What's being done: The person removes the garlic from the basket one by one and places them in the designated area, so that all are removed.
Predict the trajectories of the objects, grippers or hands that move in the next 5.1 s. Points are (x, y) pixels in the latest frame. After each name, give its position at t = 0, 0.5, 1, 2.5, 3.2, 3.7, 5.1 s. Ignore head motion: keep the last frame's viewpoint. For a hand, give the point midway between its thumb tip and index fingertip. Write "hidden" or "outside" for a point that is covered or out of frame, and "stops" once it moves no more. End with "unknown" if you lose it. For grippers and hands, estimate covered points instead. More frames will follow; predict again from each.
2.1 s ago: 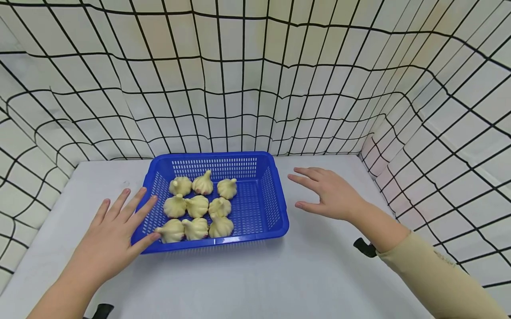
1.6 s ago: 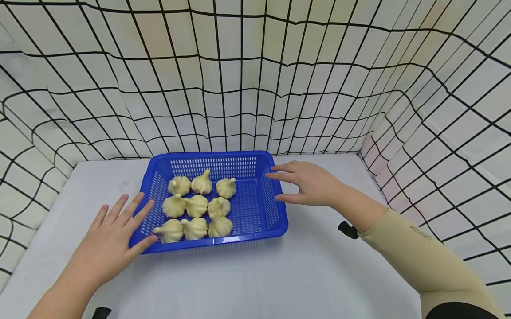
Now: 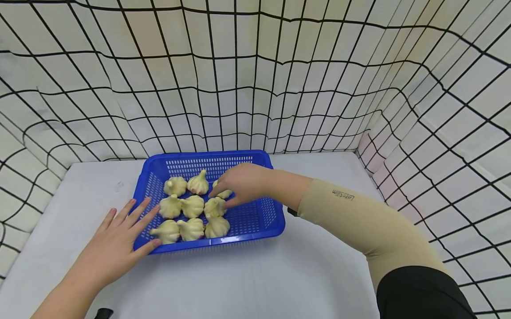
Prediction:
white garlic bulb: (217, 228) (217, 228) (217, 228) (227, 210) (257, 180) (289, 171) (293, 180)
right hand: (208, 204) (199, 213) (197, 218) (217, 201) (252, 171) (284, 162) (287, 171)

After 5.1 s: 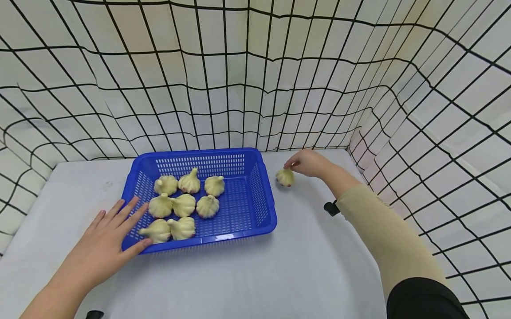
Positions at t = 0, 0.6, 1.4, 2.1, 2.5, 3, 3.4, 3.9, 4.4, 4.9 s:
right hand: (279, 169) (273, 170) (277, 166) (273, 170) (272, 170) (273, 169) (273, 165) (269, 157) (255, 156) (229, 164)

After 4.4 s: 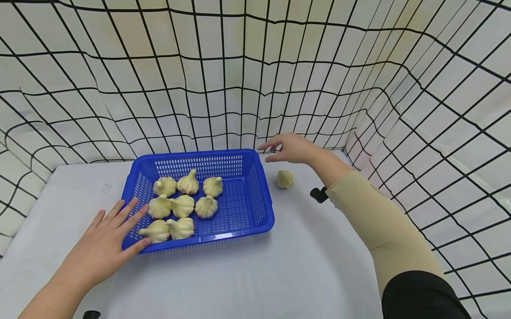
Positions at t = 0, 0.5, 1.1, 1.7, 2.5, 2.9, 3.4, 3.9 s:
white garlic bulb: (206, 206) (206, 206) (206, 206) (206, 208) (208, 208) (209, 200) (212, 188) (225, 175)
right hand: (253, 156) (227, 164) (198, 182) (197, 199) (198, 199) (200, 190) (205, 179) (220, 165)

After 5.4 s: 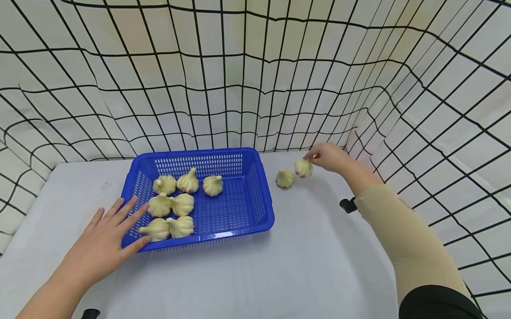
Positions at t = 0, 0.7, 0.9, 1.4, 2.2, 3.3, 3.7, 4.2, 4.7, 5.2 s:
right hand: (297, 161) (293, 170) (293, 169) (293, 166) (285, 158) (235, 153) (217, 162) (207, 176) (207, 180) (207, 180)

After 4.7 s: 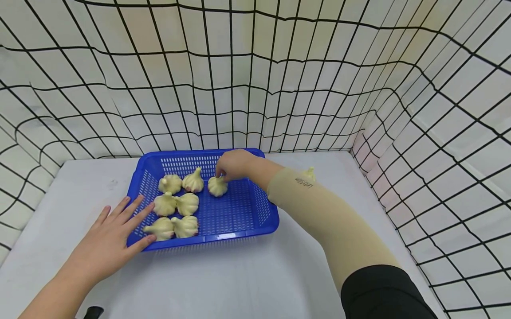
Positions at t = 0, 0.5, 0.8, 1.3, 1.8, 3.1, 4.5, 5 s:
white garlic bulb: (217, 186) (218, 186) (218, 186) (222, 180) (225, 171) (304, 159) (323, 176) (324, 176)
right hand: (212, 180) (212, 180) (213, 180) (213, 172) (219, 161) (299, 150) (316, 168) (316, 166)

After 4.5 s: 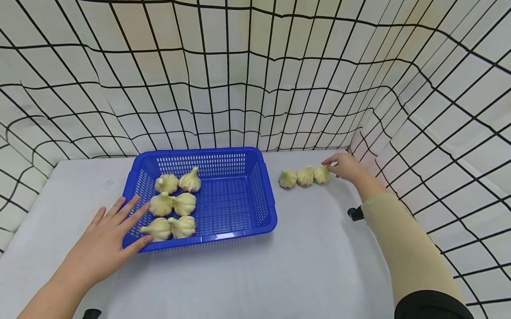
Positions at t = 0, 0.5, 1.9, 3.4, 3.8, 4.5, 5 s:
right hand: (314, 167) (313, 165) (314, 171) (293, 153) (274, 152) (216, 164) (185, 187)

